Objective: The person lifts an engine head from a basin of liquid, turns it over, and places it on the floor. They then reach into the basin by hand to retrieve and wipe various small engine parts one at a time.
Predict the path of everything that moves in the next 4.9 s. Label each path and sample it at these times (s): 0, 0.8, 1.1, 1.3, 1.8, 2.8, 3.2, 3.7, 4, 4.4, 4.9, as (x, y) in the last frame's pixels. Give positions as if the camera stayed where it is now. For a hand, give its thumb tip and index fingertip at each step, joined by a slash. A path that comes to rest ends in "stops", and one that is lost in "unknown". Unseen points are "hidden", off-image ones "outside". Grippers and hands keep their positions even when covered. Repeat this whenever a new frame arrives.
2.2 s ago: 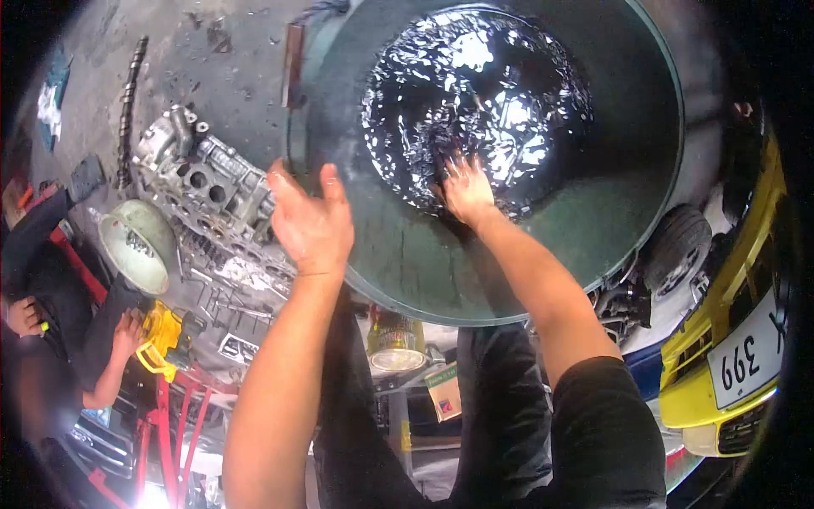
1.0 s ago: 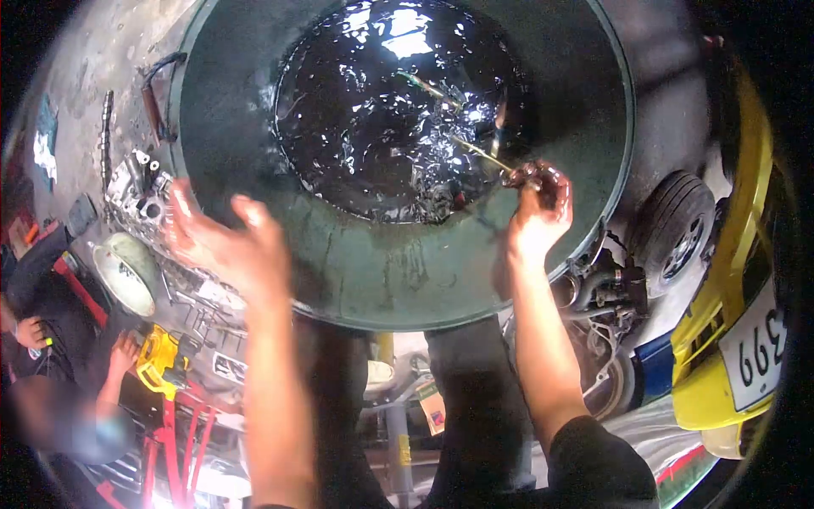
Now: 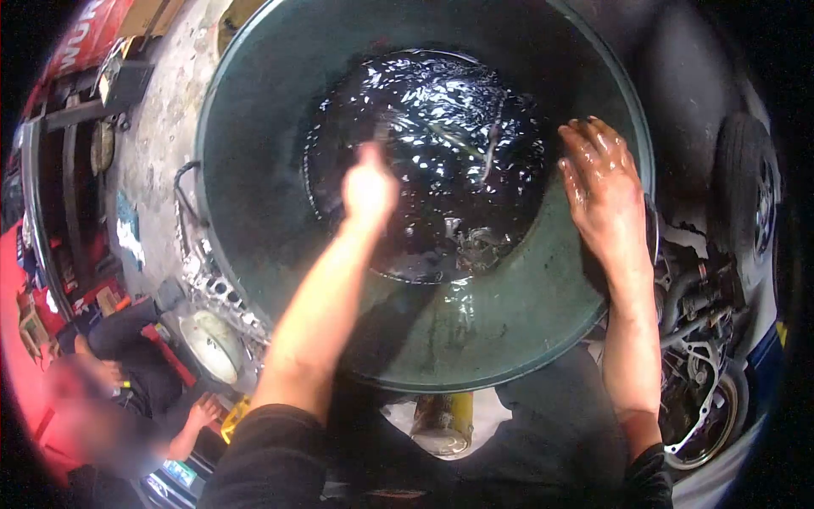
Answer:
slim silver metal tool: (379, 137) (364, 159) (334, 163) (363, 169) (388, 138) hidden hidden hidden hidden hidden hidden
left hand: (373, 162)/(368, 151) (373, 191)/(364, 183) (358, 198)/(348, 193) (365, 194)/(355, 191) (396, 173)/(384, 166) (383, 112)/(368, 101) (501, 125)/(493, 98) (472, 233)/(464, 204) (459, 273)/(470, 262) (501, 254)/(523, 235) (510, 190)/(515, 172)
right hand: (568, 168)/(565, 133) (464, 171)/(455, 161) (476, 160)/(471, 136) (522, 143)/(520, 124) (570, 118)/(571, 113) (546, 121)/(546, 98) (550, 120)/(549, 96) (568, 116)/(562, 100) (581, 122)/(570, 101) (599, 136)/(601, 104) (604, 130)/(604, 111)

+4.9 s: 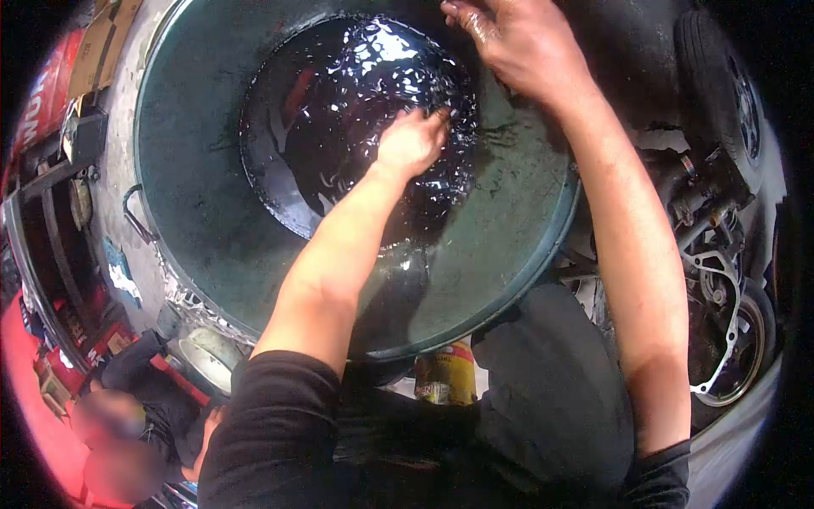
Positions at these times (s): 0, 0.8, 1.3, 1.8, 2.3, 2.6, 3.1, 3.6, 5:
left hand: (441, 130)/(443, 111) (431, 88)/(424, 68) (317, 75)/(310, 70) (382, 102)/(370, 88) (378, 99)/(372, 81) (417, 142)/(415, 130) (433, 123)/(428, 95) (434, 131)/(430, 124) (306, 187)/(294, 185)
right hand: (458, 6)/outside (449, 11)/outside (451, 5)/outside (453, 2)/outside (453, 5)/outside (455, 0)/outside outside outside outside

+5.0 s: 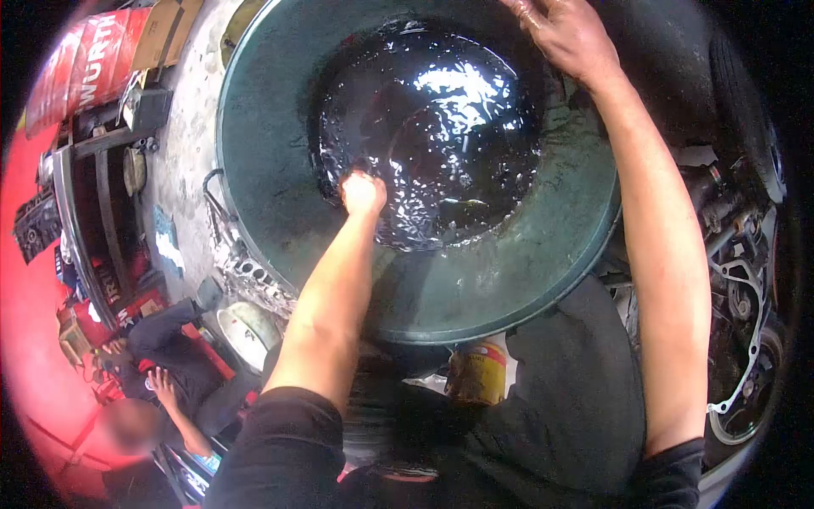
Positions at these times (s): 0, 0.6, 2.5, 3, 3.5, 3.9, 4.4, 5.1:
left hand: (369, 176)/(357, 173) (401, 143)/(381, 118) (397, 96)/(386, 86) unknown

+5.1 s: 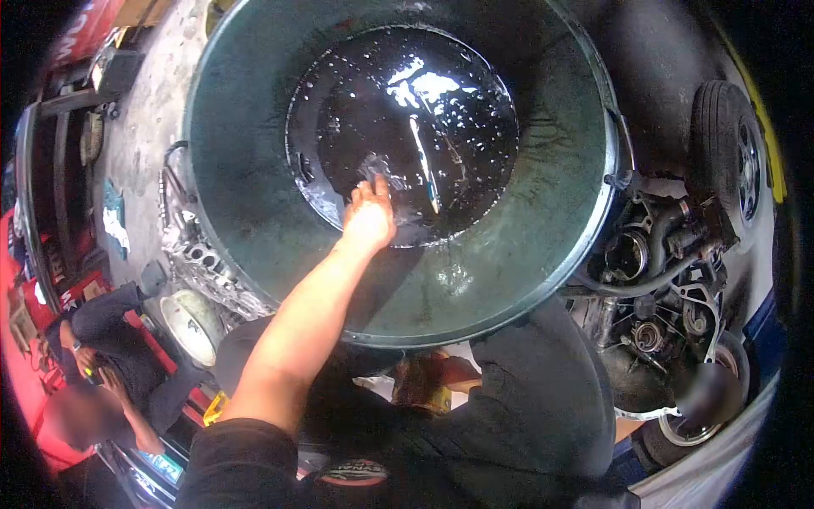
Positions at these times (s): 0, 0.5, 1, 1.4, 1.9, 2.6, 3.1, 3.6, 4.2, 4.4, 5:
yellow and brown tin can: (422, 383) (421, 382) (432, 410) (426, 397) stops
left hand: (381, 213)/(373, 177) (387, 217)/(378, 182) (398, 215)/(382, 181) (388, 221)/(383, 197) (401, 219)/(382, 180) (355, 197)/(355, 179) (312, 226)/(317, 196) (245, 172)/(239, 183) (232, 204)/(225, 215) stops
right hand: (535, 391)/(538, 383) (530, 396)/(533, 387) (520, 423)/(524, 414) (495, 442)/(498, 434) (496, 437)/(500, 429) (531, 378)/(536, 366) (457, 284)/(478, 207) (368, 153)/(373, 148) (310, 162)/(307, 150) (307, 161)/(307, 148) (316, 123)/(317, 104)

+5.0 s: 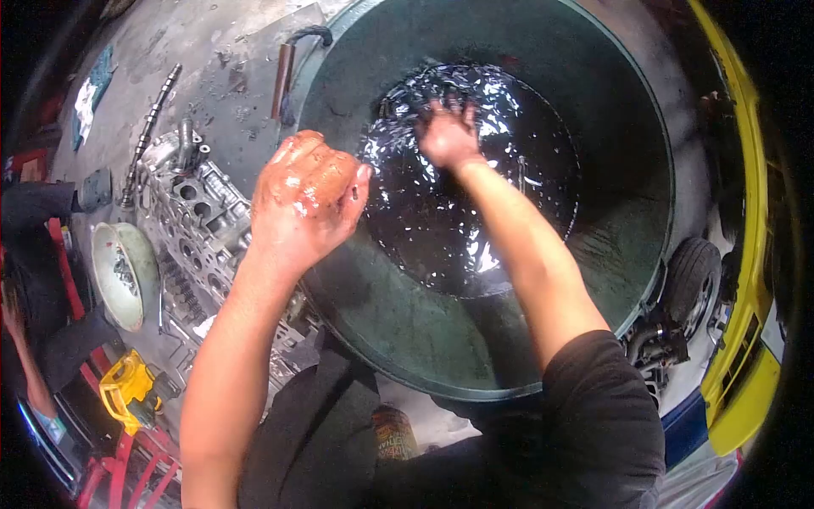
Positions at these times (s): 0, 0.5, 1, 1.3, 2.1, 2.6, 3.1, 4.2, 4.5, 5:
left hand: (360, 171)/(344, 182) (354, 160)/(342, 165) (356, 163)/(342, 167) (365, 167)/(350, 168) (364, 168)/(349, 167) (364, 165)/(350, 164) (370, 168)/(355, 172) (361, 163)/(345, 167) stops
right hand: (418, 125)/(422, 105) (539, 142)/(549, 140) (533, 268)/(543, 254) (534, 274)/(550, 244) (521, 281)/(530, 274) (460, 302)/(445, 287) (538, 215)/(542, 194) (548, 202)/(559, 179) (523, 268)/(543, 233) (393, 260)/(388, 233)

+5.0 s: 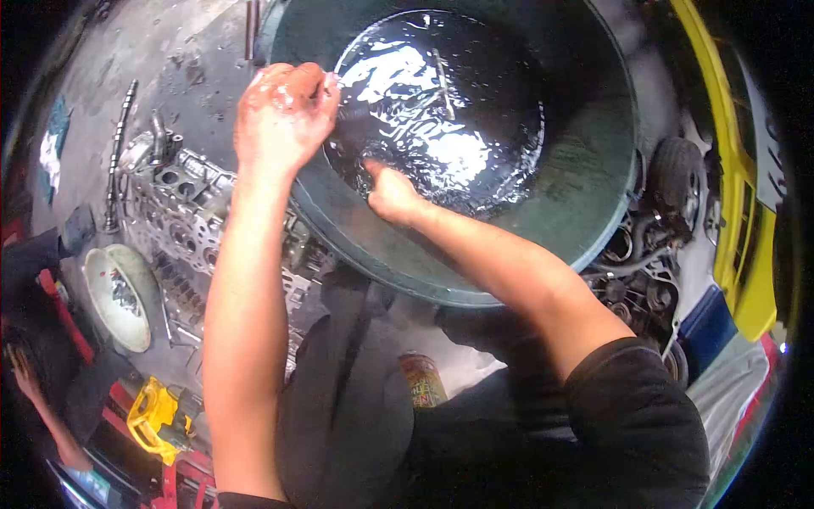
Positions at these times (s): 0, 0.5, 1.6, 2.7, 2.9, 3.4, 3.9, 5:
right hand: (380, 191)/(369, 169) (348, 118)/(351, 120) (387, 163)/(357, 142) (413, 78)/(420, 45) (444, 85)/(448, 63) (423, 133)/(423, 100) (430, 161)/(423, 129) (465, 172)/(453, 155)

